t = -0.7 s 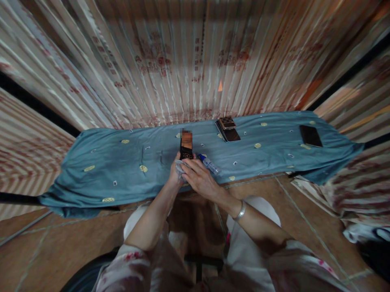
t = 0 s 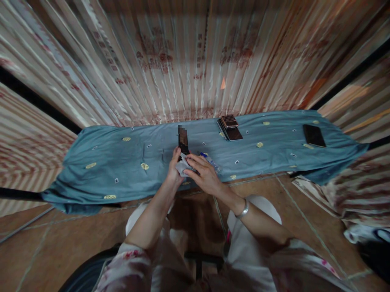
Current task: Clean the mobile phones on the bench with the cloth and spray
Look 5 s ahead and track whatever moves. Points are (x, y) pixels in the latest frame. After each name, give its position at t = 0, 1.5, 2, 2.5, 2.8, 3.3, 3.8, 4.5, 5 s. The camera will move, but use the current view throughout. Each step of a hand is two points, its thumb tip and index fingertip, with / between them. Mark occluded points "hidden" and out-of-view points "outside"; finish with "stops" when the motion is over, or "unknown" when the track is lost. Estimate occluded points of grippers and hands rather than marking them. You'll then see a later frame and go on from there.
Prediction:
black flip phone: hidden (196, 142) (198, 141) (194, 146) (192, 149) (194, 152) (201, 158) (204, 161) (198, 156)
small grey-white cloth: (182, 166) (192, 156) (198, 154) (184, 162) (189, 151) (200, 146) (208, 140) (212, 138) (202, 142)
right hand: (185, 171)/(181, 161) (191, 154)/(192, 149) (198, 149)/(196, 151) (188, 164)/(181, 152) (193, 159)/(184, 147) (203, 148)/(199, 139) (211, 141)/(208, 134) (217, 142)/(211, 131) (207, 148)/(206, 134)

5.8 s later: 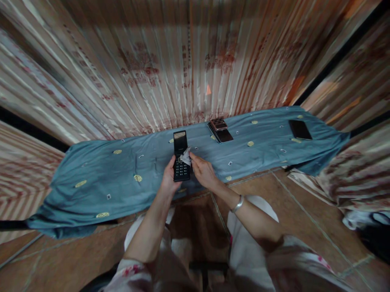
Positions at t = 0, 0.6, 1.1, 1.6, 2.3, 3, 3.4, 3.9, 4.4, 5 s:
black flip phone: (181, 157) (173, 157) (179, 157) (185, 158) (184, 158) (187, 161) (188, 163) (192, 166) (196, 170) (194, 169)
small grey-white cloth: (186, 157) (180, 170) (189, 161) (186, 164) (192, 162) (188, 165) (199, 156) (184, 159) (200, 146) (208, 153)
left hand: (175, 157)/(185, 154) (168, 157)/(178, 151) (173, 155)/(182, 154) (180, 157)/(185, 158) (179, 156)/(184, 158) (184, 160)/(187, 160) (184, 160)/(188, 163) (184, 160)/(191, 163) (194, 163)/(199, 167) (193, 166)/(194, 166)
right hand: (192, 163)/(185, 153) (186, 176)/(175, 164) (194, 161)/(186, 155) (191, 165)/(183, 162) (196, 161)/(188, 157) (193, 164)/(185, 161) (203, 155)/(196, 149) (192, 169)/(181, 162) (206, 149)/(198, 141) (210, 149)/(205, 147)

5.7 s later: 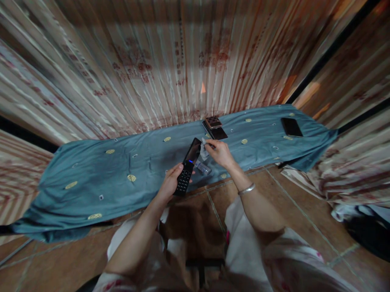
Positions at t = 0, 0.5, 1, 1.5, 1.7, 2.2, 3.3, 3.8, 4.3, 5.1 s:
black flip phone: (188, 166) (185, 166) (188, 161) (185, 163) (181, 161) (180, 164) (168, 154) (183, 158) (180, 158) (171, 157)
small grey-white cloth: (204, 151) (189, 151) (194, 149) (197, 149) (189, 156) (183, 157) (171, 171) (178, 158) (181, 155) (177, 186)
left hand: (186, 164)/(189, 164) (190, 171)/(189, 162) (187, 166)/(187, 159) (183, 161)/(187, 159) (177, 158)/(181, 158) (165, 155)/(184, 156) (151, 151)/(172, 151) (171, 154)/(185, 155) (174, 154)/(182, 152) (162, 155)/(173, 152)
right hand: (205, 146)/(201, 144) (195, 155)/(185, 149) (199, 150)/(190, 144) (196, 145)/(195, 145) (187, 153)/(186, 155) (187, 159)/(181, 149) (180, 176)/(169, 171) (184, 165)/(177, 156) (183, 161)/(182, 149) (184, 187)/(174, 178)

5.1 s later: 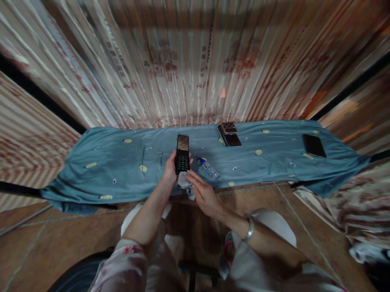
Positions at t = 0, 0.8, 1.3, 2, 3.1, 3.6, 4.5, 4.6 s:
black flip phone: (183, 154) (202, 173) (203, 172) (189, 174) (190, 168) stops
small grey-white cloth: (185, 182) (224, 164) (225, 164) (202, 173) (197, 172) (196, 164) (204, 167) (204, 167)
left hand: (175, 151)/(186, 150) (194, 166)/(207, 169) (195, 166)/(207, 172) (180, 160)/(194, 159) (197, 177)/(187, 154) (196, 177)/(187, 148) (181, 160)/(197, 167) (183, 160)/(200, 169)
right hand: (192, 185)/(183, 175) (222, 151)/(221, 156) (222, 154)/(221, 155) (196, 187)/(189, 181) (199, 170)/(190, 159) (199, 171)/(193, 157) (198, 158)/(194, 153) (198, 158)/(193, 153)

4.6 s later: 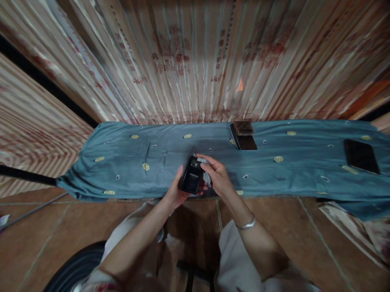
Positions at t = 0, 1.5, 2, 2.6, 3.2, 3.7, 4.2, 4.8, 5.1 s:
black flip phone: (192, 175) (195, 164) (194, 172) (194, 171) (191, 167) (183, 159) (180, 156) (184, 159) (180, 157)
small grey-white cloth: (207, 174) (186, 169) (194, 159) (192, 156) (203, 163) (179, 163) (188, 165) (191, 171) (186, 164)
left hand: (183, 165)/(203, 176) (190, 165)/(198, 167) (189, 161)/(198, 169) (191, 161)/(198, 168) (187, 161)/(198, 165) (182, 157)/(187, 162) (182, 156)/(184, 158) (189, 160)/(186, 161) (183, 157)/(183, 160)
right hand: (200, 164)/(196, 156) (193, 175)/(185, 161) (198, 169)/(191, 157) (199, 164)/(191, 153) (206, 157)/(200, 151) (187, 171)/(177, 163) (193, 171)/(188, 163) (191, 167)/(188, 162) (189, 169)/(186, 162)

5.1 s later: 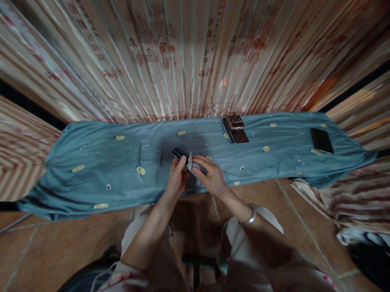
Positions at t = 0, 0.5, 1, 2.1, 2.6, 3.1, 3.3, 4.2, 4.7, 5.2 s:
black flip phone: (182, 157) (182, 157) (183, 160) (195, 168) (182, 163) (190, 172) (186, 159) (183, 160) (181, 161) (187, 163)
small grey-white cloth: (190, 164) (190, 163) (191, 171) (203, 161) (188, 163) (188, 159) (185, 164) (182, 169) (188, 166) (191, 158)
left hand: (188, 157)/(185, 159) (187, 157)/(186, 158) (181, 154)/(188, 158) (196, 163)/(199, 172) (178, 154)/(188, 156) (185, 159)/(191, 155) (181, 158)/(188, 156) unknown
right hand: (193, 168)/(189, 161) (193, 169)/(189, 161) (192, 171)/(185, 164) (205, 158)/(197, 150) (192, 169)/(186, 156) (192, 166)/(187, 152) (191, 169)/(185, 155) (184, 177)/(180, 164) (190, 174)/(187, 158) (192, 161)/(190, 149)

